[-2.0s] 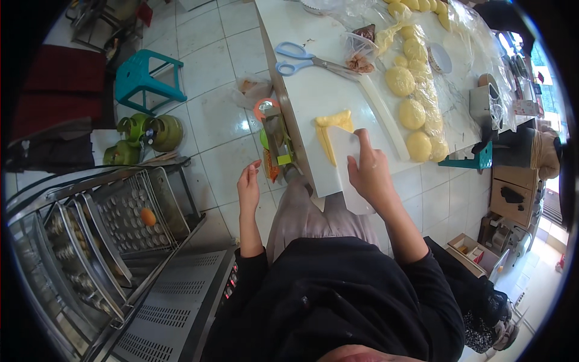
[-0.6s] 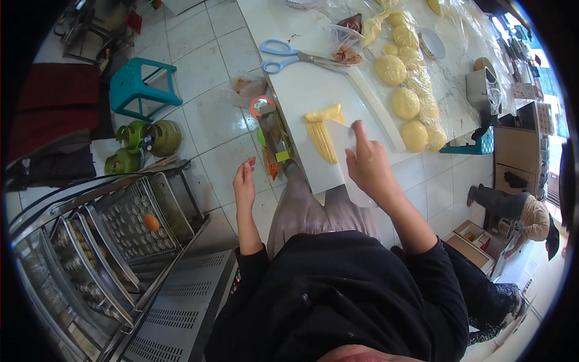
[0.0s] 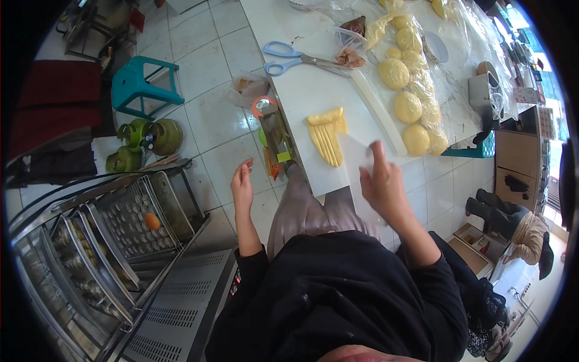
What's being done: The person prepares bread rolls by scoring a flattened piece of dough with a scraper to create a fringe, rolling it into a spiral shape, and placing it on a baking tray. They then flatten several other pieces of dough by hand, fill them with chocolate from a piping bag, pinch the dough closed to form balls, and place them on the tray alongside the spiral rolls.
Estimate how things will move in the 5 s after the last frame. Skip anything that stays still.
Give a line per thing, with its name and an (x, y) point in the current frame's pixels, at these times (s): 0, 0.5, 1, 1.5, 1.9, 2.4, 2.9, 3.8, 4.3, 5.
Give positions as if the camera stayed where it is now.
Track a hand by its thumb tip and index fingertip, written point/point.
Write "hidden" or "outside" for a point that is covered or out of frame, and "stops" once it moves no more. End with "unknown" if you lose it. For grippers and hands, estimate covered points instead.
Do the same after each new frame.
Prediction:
white plastic dough scraper: (360, 172) (351, 170) (355, 158) (364, 164) (355, 165) (362, 158) (370, 169) (464, 116) (453, 96) (453, 96)
scored dough piece: (327, 135) (327, 135) (327, 135) (327, 135) (327, 135) (327, 135) (327, 135) (327, 135) (328, 135) (336, 144)
right hand: (365, 169)/(370, 145) (359, 172)/(362, 145) (358, 146)/(362, 122) (367, 157)/(375, 130) (361, 156)/(366, 129) (367, 140)/(371, 117) (372, 160)/(379, 131) (473, 104)/(481, 103) (373, 99)/(376, 79) (343, 139)/(341, 122)

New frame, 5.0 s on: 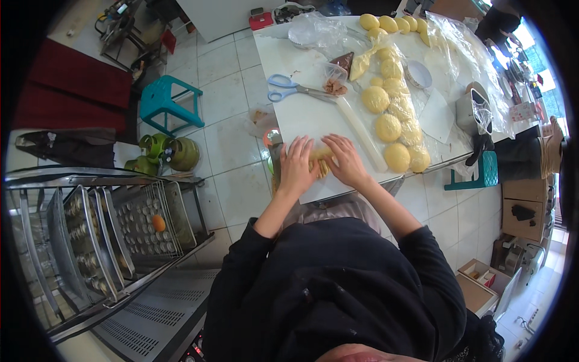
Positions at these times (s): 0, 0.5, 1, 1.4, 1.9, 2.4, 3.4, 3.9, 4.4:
scored dough piece: (319, 158) (325, 172) (326, 173) (328, 171) (335, 178) (370, 214) (391, 186) (389, 193) (387, 195)
left hand: (315, 158)/(312, 143) (317, 186)/(316, 170) (314, 173)/(319, 152) (317, 173)/(308, 164) (325, 185)/(315, 183) (357, 214)/(355, 211) (379, 238)/(375, 239) (373, 241)/(366, 242) (375, 242)/(368, 243)
right hand: (328, 157)/(327, 143) (338, 181)/(332, 168) (338, 179)/(328, 159) (337, 176)/(316, 161) (344, 184)/(324, 171) (378, 218)/(364, 203) (396, 188)/(388, 174) (398, 194)/(387, 183) (383, 182)/(374, 175)

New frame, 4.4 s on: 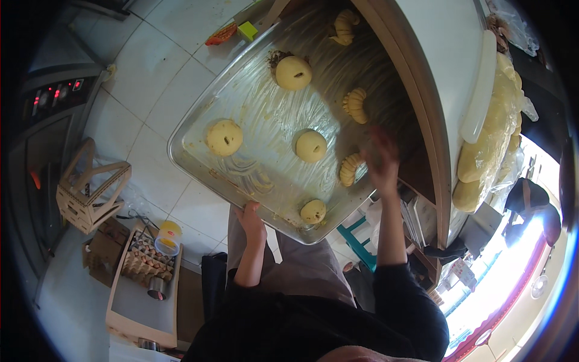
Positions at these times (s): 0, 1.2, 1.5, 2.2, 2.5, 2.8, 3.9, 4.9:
metal baking tray: (285, 127) (284, 131) (307, 107) hidden hidden hidden hidden hidden
left hand: (254, 199)/(243, 190) (258, 203)/(250, 196) (287, 168)/(288, 167) (413, 65)/(405, 115) unknown
right hand: (360, 151)/(366, 130) (352, 23)/(355, 10) (356, 128)/(364, 109) (482, 241)/(475, 208) (545, 203)/(551, 164) (548, 142)/(554, 118) (510, 156)/(512, 167) (437, 37)/(436, 38)

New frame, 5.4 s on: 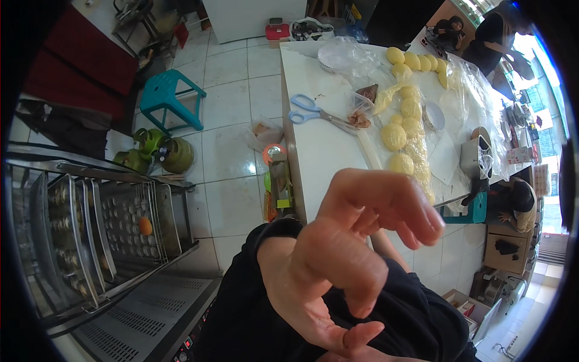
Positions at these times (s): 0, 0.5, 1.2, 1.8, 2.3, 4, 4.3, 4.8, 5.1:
white rolling pin: (370, 152) (370, 152) (358, 169) (293, 180) (297, 183) (276, 186) (281, 184) (288, 181) (290, 183)
left hand: (380, 327)/(355, 302) (395, 317)/(396, 287) (339, 187)/(344, 171) (317, 175)/(317, 180) (315, 174)/(313, 177) (295, 182)/(295, 184) (300, 179)/(300, 182) (307, 178)/(306, 181) (307, 182)/(305, 186)
right hand: (351, 189)/(349, 187) (350, 189)/(349, 189) (359, 199)/(370, 185) (433, 132)/(433, 129) (450, 88)/(459, 100) (443, 103)/(445, 104) (443, 104)/(445, 104) (447, 102)/(453, 105) (457, 70)/(453, 68)

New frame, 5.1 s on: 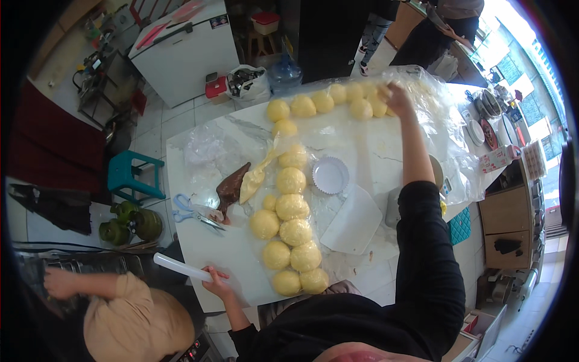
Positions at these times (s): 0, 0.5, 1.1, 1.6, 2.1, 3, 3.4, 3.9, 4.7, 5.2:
white rolling pin: (191, 271) (190, 274) (185, 268) (226, 286) (224, 269) (147, 278) (149, 274) (153, 267) (156, 268) (142, 270)
yellow dough ball: (361, 110) (361, 108) (324, 192) (226, 270) (226, 270) (211, 277) (207, 249) (210, 244) (211, 244) (204, 251)
left hand: (208, 267)/(210, 268) (209, 268)/(212, 269) (203, 268)/(204, 267) (215, 290)/(208, 276) (214, 264)/(200, 246) (152, 290)/(145, 287) (157, 287)/(150, 284) (162, 278)/(153, 272) (165, 279)/(159, 273) (161, 269)/(164, 269)
right hand: (387, 84)/(381, 84) (356, 111)/(365, 97) (322, 210)/(314, 182) (240, 287)/(231, 270) (236, 268)/(235, 246) (217, 270)/(218, 262) (221, 275)/(212, 262) (221, 261)/(217, 254) (202, 272)/(199, 248) (435, 173)/(435, 161)

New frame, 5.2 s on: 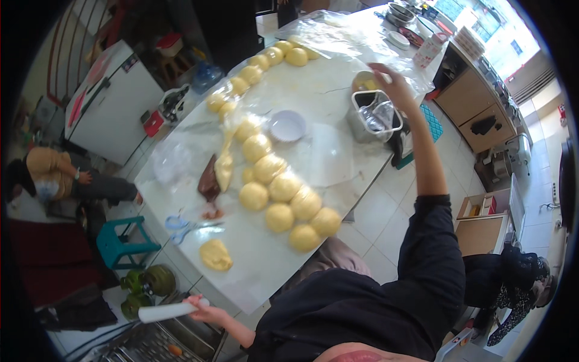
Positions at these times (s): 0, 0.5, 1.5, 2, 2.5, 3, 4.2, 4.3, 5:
white rolling pin: (172, 310) (179, 276) (208, 352) (195, 319) (195, 314) (194, 321) (239, 264) (243, 267) (254, 295)
yellow dough ball: (297, 57) (297, 57) (297, 57) (297, 57) (297, 57) (296, 60) (245, 285) (245, 285) (249, 278)
left hand: (188, 298)/(191, 298) (205, 260)/(215, 267) (222, 334)/(228, 334) (215, 305)/(221, 306) (213, 290)/(226, 293) (207, 297)/(223, 299) (220, 262)/(198, 255) (227, 266)/(206, 259) (230, 293)/(226, 291)
right hand: (372, 77)/(367, 68) (397, 112)/(397, 110) (272, 271)/(259, 258) (261, 258)/(254, 250) (306, 71)/(296, 53) (301, 64)/(291, 53) (241, 246)/(230, 224) (249, 252)/(237, 232) (246, 266)/(249, 267)

